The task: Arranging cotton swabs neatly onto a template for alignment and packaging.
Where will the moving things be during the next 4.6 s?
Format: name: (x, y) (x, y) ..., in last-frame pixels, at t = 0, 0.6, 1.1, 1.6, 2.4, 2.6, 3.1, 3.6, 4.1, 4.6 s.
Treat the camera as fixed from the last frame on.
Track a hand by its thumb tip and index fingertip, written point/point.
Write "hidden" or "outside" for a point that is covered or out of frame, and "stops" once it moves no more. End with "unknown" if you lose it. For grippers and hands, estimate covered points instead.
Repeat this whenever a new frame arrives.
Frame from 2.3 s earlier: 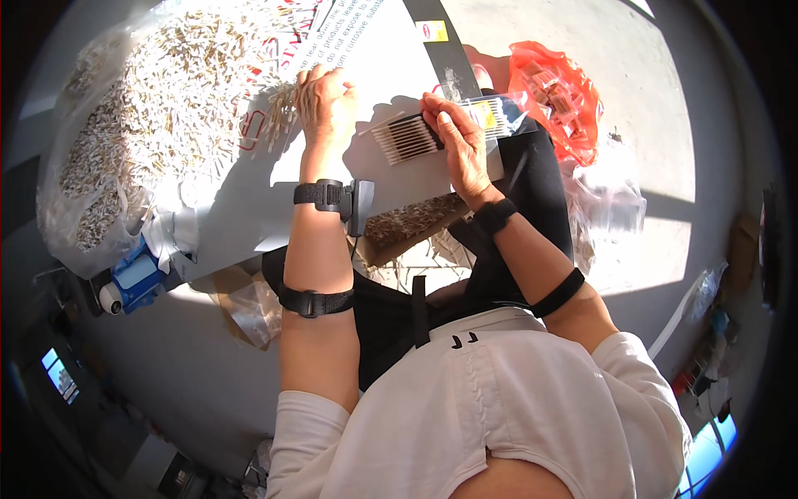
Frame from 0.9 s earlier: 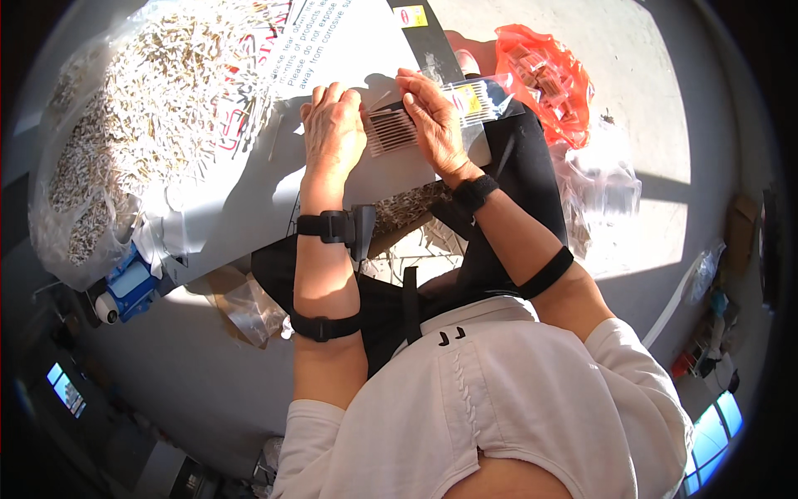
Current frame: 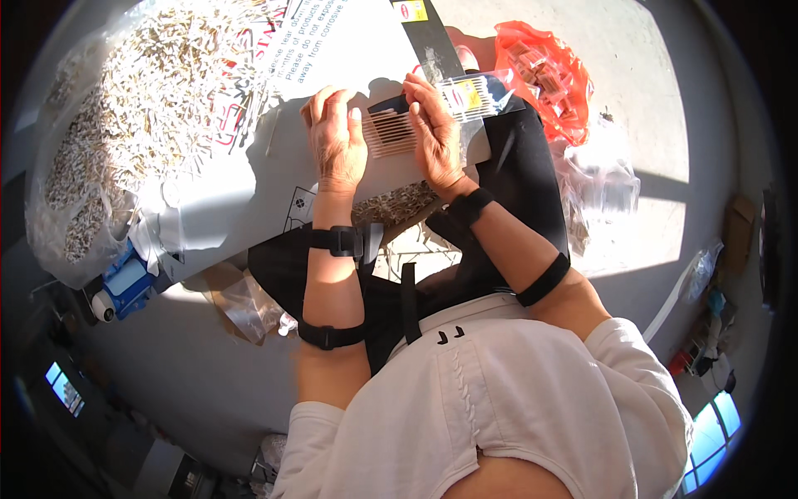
left hand: (355, 110)/(353, 93) (344, 118)/(334, 95) (364, 141)/(323, 110) (417, 160)/(370, 111) unknown
right hand: (411, 103)/(403, 87) (398, 93)/(388, 76) (424, 93)/(413, 79) (414, 133)/(412, 131) (413, 131)/(408, 123) (413, 132)/(407, 122) (411, 125)/(402, 115) (409, 123)/(399, 109) (406, 123)/(399, 111) (405, 121)/(395, 99)

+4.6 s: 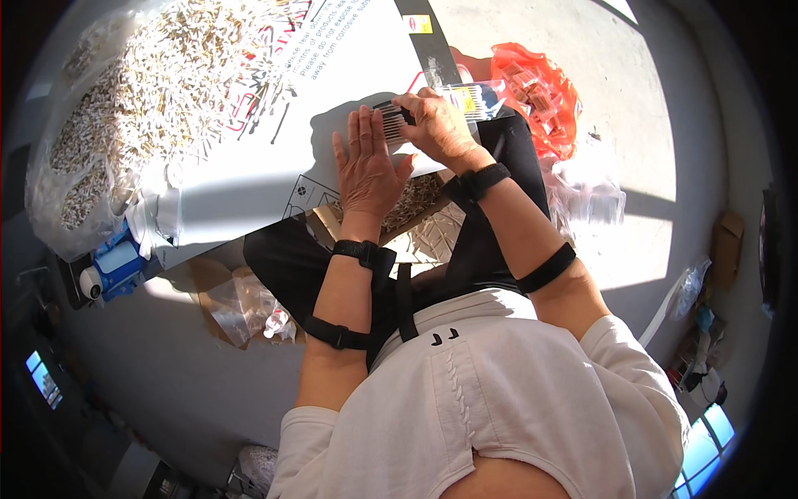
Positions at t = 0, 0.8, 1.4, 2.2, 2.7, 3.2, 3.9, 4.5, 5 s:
first bunch of cotton swabs: (388, 122) (390, 124) (387, 121) (423, 110) (430, 110) (428, 107) (444, 107) (455, 107) (464, 101)
right hand: (405, 123)/(398, 103) (411, 140)/(398, 104) (404, 139)/(393, 104) (439, 127)/(454, 82) (441, 126)/(454, 83) (478, 98)/(485, 72) (473, 79)/(461, 75) (481, 80)/(479, 72) (378, 142)/(373, 124)

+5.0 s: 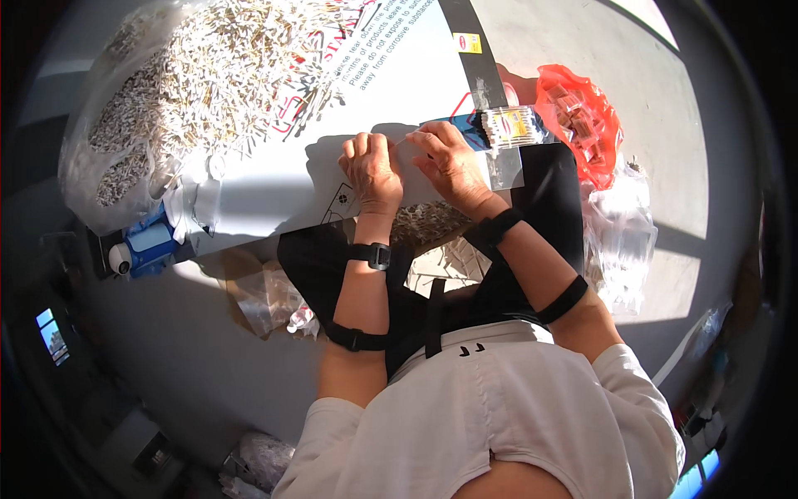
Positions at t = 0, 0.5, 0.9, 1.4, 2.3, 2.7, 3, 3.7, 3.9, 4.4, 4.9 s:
second bunch of cotton swabs: hidden hidden (391, 151) (391, 151) (391, 151) (391, 151) (391, 151) (402, 137) (400, 139) (401, 145) (414, 147)
single cotton swab: hidden hidden hidden (409, 67) (409, 67) (409, 67) (409, 67) (409, 67) (409, 67) (405, 127) hidden
left hand: (383, 148)/(383, 144) (325, 112)/(322, 110) (332, 132)/(324, 127) (320, 120)/(318, 110) (333, 85)/(333, 81) (375, 171)/(376, 161) (360, 112)/(367, 102) (389, 132)/(386, 124) (396, 148)/(385, 123) (397, 154)/(362, 121) (362, 135)/(343, 121)
right hand: (419, 159)/(416, 140) (411, 154)/(409, 148) (412, 161)/(411, 153) (413, 162)/(413, 154) (411, 163)/(410, 154) (414, 161)/(413, 155) (413, 162)/(413, 155) (413, 159)/(413, 153) (422, 108)/(423, 89) (410, 118)/(406, 117) (439, 117)/(432, 104)

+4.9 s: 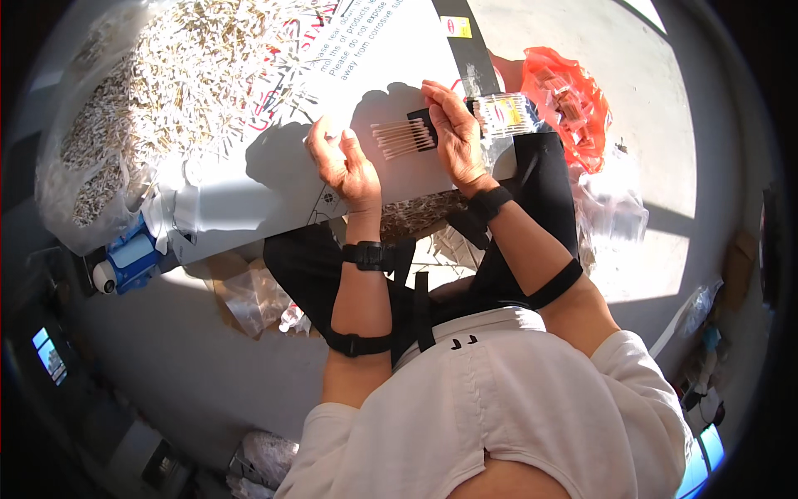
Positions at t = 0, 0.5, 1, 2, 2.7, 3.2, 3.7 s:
single cotton swab: hidden (353, 118) (346, 133) (362, 103) stops
single cotton swab: hidden hidden hidden hidden hidden (297, 121) (299, 164)
left hand: (348, 127)/(326, 114) (345, 137)/(337, 134) (352, 141)/(345, 138) (319, 113)/(315, 106) (291, 113)/(296, 100) (298, 129)/(298, 121) (289, 172)/(286, 169)

